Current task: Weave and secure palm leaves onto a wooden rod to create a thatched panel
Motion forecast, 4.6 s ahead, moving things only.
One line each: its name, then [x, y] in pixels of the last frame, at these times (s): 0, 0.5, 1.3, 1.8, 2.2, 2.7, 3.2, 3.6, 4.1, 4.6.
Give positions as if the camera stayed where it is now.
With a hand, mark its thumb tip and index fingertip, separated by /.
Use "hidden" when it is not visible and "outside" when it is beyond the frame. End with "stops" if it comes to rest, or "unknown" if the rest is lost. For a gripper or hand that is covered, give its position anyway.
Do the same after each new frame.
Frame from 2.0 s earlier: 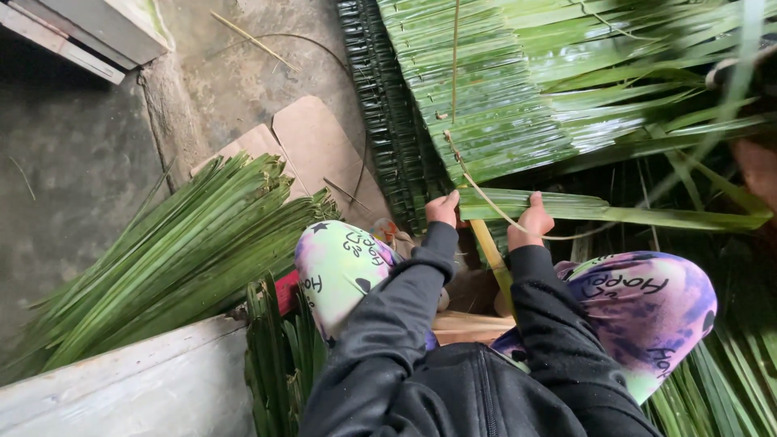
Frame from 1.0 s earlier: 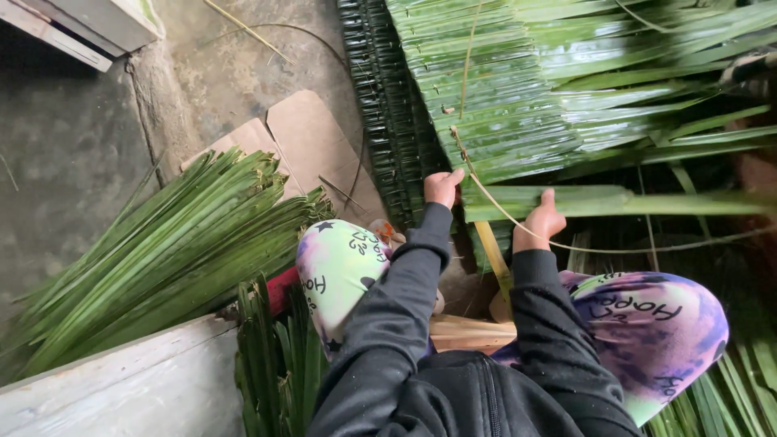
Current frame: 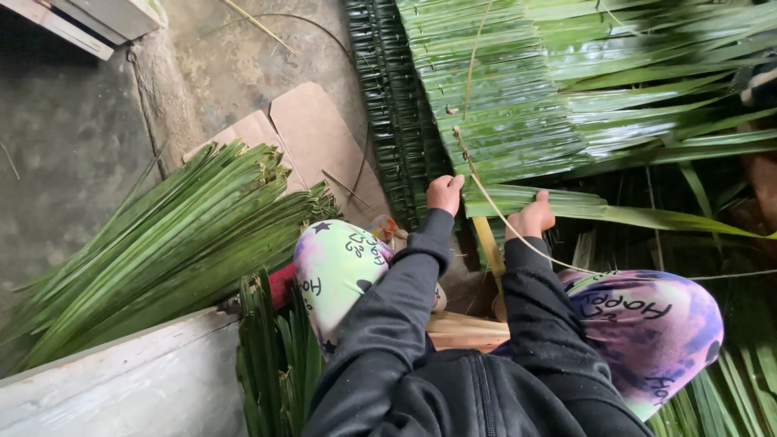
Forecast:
folded green palm leaf: [580, 206] [578, 205] [583, 181] [582, 178] [577, 176] [580, 174] [570, 176] stops
long thin binding strip: [509, 223] [509, 223] [509, 223] [509, 223] [509, 223] [509, 223] [509, 223] [487, 223] [492, 203] [499, 194]
left hand: [462, 176]/[460, 183] [462, 189]/[462, 197] [463, 179]/[458, 185] [462, 180]/[457, 183] [466, 178]/[460, 183] [460, 178]/[455, 183] [455, 182]/[444, 184] [449, 129]/[440, 120] [443, 96]/[443, 97] [446, 156]/[444, 152]
right hand: [549, 189]/[549, 206] [546, 185]/[545, 201] [537, 165]/[538, 176] [531, 163]/[537, 176] [523, 160]/[526, 178] [482, 166]/[489, 179] [469, 176]/[480, 188] [468, 187]/[481, 199] [463, 184]/[474, 195] [469, 179]/[486, 186]

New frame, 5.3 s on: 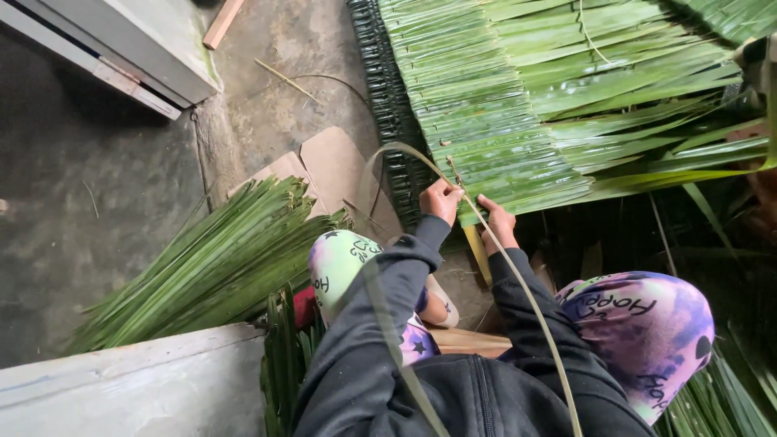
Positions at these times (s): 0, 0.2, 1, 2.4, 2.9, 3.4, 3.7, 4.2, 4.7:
folded green palm leaf: [568, 194] [569, 193] [572, 197] [559, 201] [556, 190] [556, 198] [554, 200] stops
long thin binding strip: [488, 231] [490, 233] [494, 255] [502, 236] [486, 231] [494, 237] [496, 236] stops
left hand: [461, 193]/[458, 191] [464, 195]/[461, 194] [460, 208]/[455, 208] [453, 255]/[463, 264] [437, 219]/[441, 214] [449, 239]/[451, 235] [448, 231]/[454, 235] [453, 228]/[457, 233] [457, 225]/[461, 229]
right hand: [478, 193]/[494, 204] [478, 192]/[495, 205] [467, 204]/[479, 217] [483, 222]/[478, 198] [477, 180]/[478, 189] [476, 191]/[483, 201] stops

